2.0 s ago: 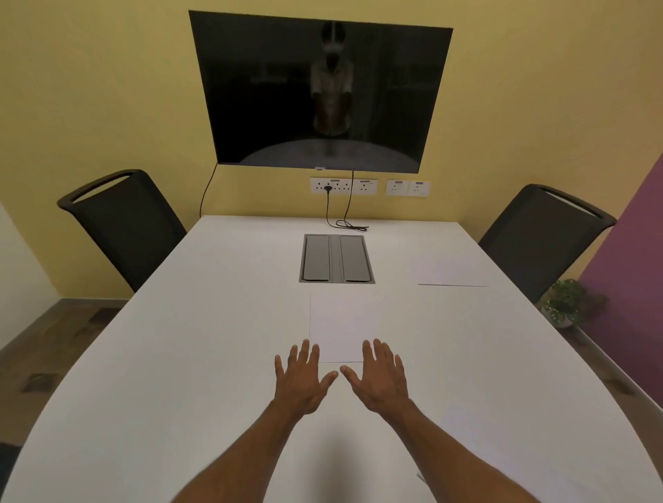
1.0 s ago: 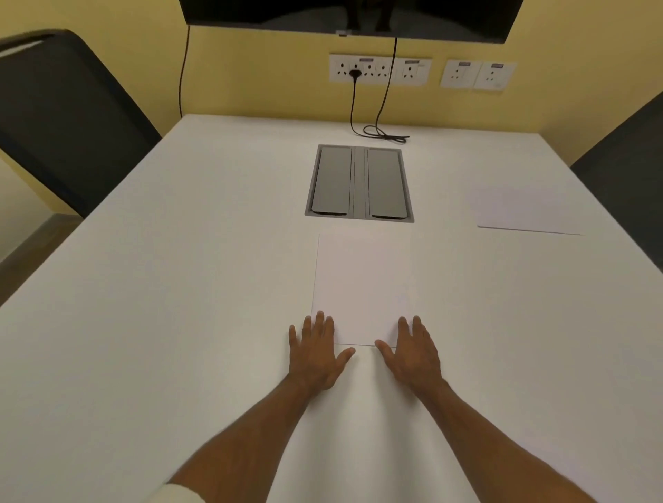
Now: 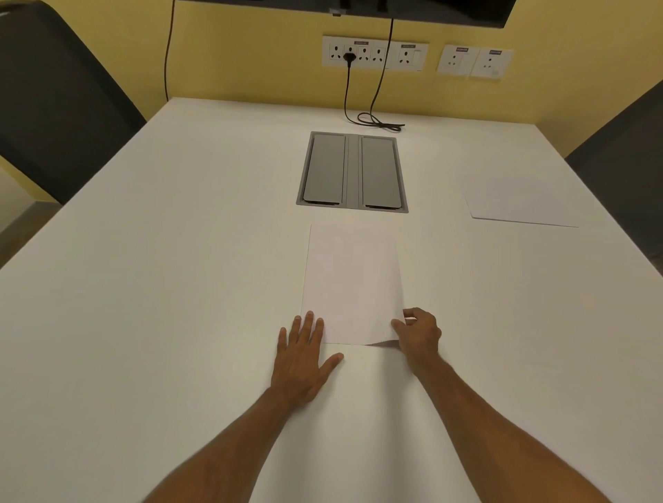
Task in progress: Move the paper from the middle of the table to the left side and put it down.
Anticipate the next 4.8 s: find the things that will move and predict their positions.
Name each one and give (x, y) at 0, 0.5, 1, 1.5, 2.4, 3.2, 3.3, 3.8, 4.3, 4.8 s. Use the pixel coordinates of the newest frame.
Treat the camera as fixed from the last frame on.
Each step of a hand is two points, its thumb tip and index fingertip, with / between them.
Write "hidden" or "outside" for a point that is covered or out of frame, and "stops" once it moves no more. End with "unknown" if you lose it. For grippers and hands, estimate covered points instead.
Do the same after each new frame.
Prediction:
white paper sheet: (353, 284) (348, 284) (316, 341) (180, 489) hidden outside outside outside outside outside
left hand: (337, 350)/(317, 315) (302, 320)/(284, 302) (204, 412)/(215, 398) outside unknown
right hand: (397, 323)/(402, 316) (401, 336)/(404, 326) (411, 430)/(414, 415) outside unknown

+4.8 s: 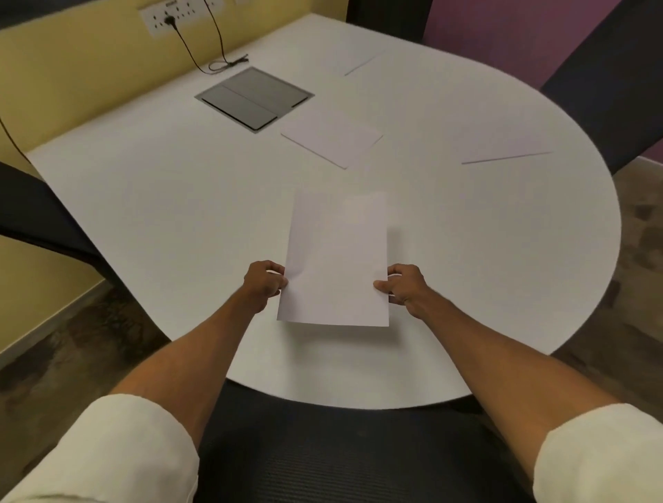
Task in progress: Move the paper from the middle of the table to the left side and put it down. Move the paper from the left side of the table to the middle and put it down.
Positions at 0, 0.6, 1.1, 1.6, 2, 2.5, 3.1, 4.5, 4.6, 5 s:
white paper sheet: (337, 257) (336, 289) (343, 292) (343, 293) (341, 293) (340, 293) (342, 293) (308, 297) stops
left hand: (283, 289)/(285, 277) (283, 309)/(288, 301) (291, 309)/(288, 300) (310, 320)/(302, 288) (310, 323)/(300, 296) (309, 322)/(300, 294) (308, 313)/(299, 278) (514, 241)/(468, 206) (534, 237)/(484, 205) (549, 204)/(496, 183)
right hand: (374, 288)/(378, 279) (366, 316)/(377, 305) (372, 321)/(386, 299) (368, 329)/(374, 288) (370, 328)/(371, 288) (371, 327)/(371, 287) (365, 322)/(367, 281) (547, 242)/(543, 197) (565, 235)/(560, 191) (572, 198)/(566, 159)

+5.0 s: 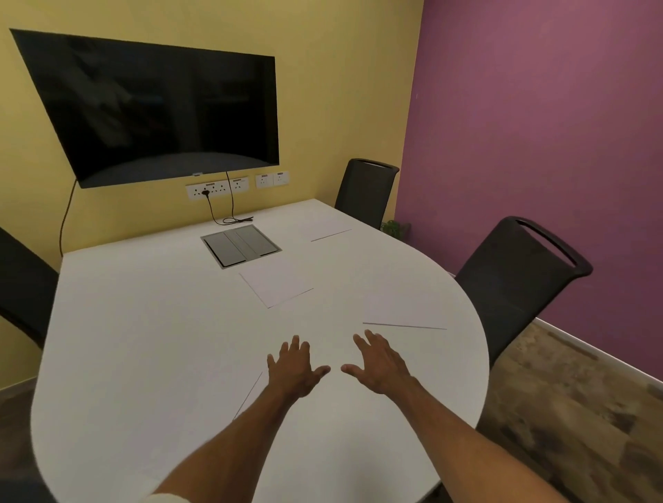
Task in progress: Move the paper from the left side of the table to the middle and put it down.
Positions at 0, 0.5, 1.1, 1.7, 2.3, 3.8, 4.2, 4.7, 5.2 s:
white paper sheet: (276, 281) (276, 281) (276, 281) (276, 281) (276, 285) (191, 325) outside outside outside
left hand: (329, 363)/(304, 338) (320, 310)/(299, 297) (299, 290)/(278, 282) (289, 291)/(268, 286) (285, 297)/(265, 293) (185, 349)/(173, 351) outside unknown
right hand: (344, 361)/(358, 331) (331, 305)/(339, 285) (312, 282)/(316, 271) (300, 283)/(304, 275) (299, 280)/(303, 274) (246, 302)/(243, 300) (102, 412)/(96, 407) outside outside

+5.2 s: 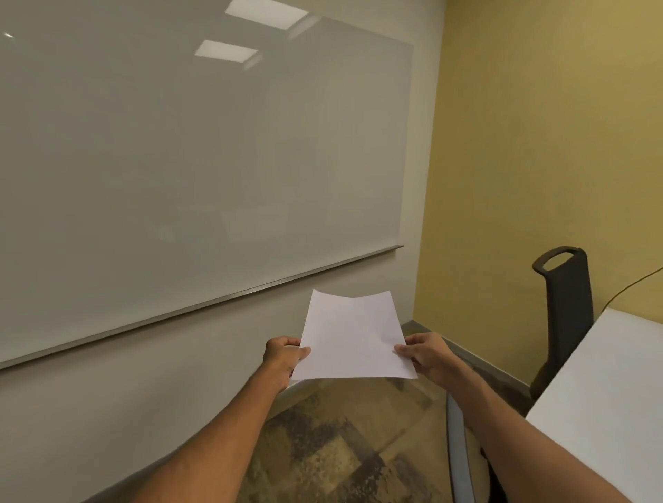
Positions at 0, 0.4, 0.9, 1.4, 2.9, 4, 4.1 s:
white paper sheet: (352, 336) (375, 295) (411, 266) (476, 248) outside outside outside
left hand: (311, 348)/(305, 343) (342, 299)/(337, 295) (384, 263)/(382, 261) (451, 248)/(451, 246) (642, 286)/(649, 286) (660, 338)/outside (660, 344)/outside
right hand: (395, 348)/(396, 347) (405, 308)/(408, 307) (432, 278)/(436, 278) (496, 258)/(500, 259) outside (656, 359)/(662, 362) (656, 365)/outside

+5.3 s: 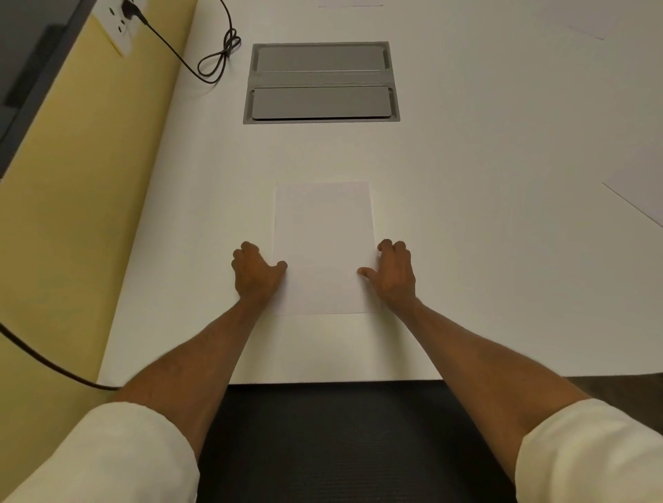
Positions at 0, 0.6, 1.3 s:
left hand: (284, 265)/(256, 252) (300, 285)/(280, 243) (289, 262)/(255, 224)
right hand: (361, 270)/(381, 252) (345, 287)/(355, 246) (345, 267)/(366, 230)

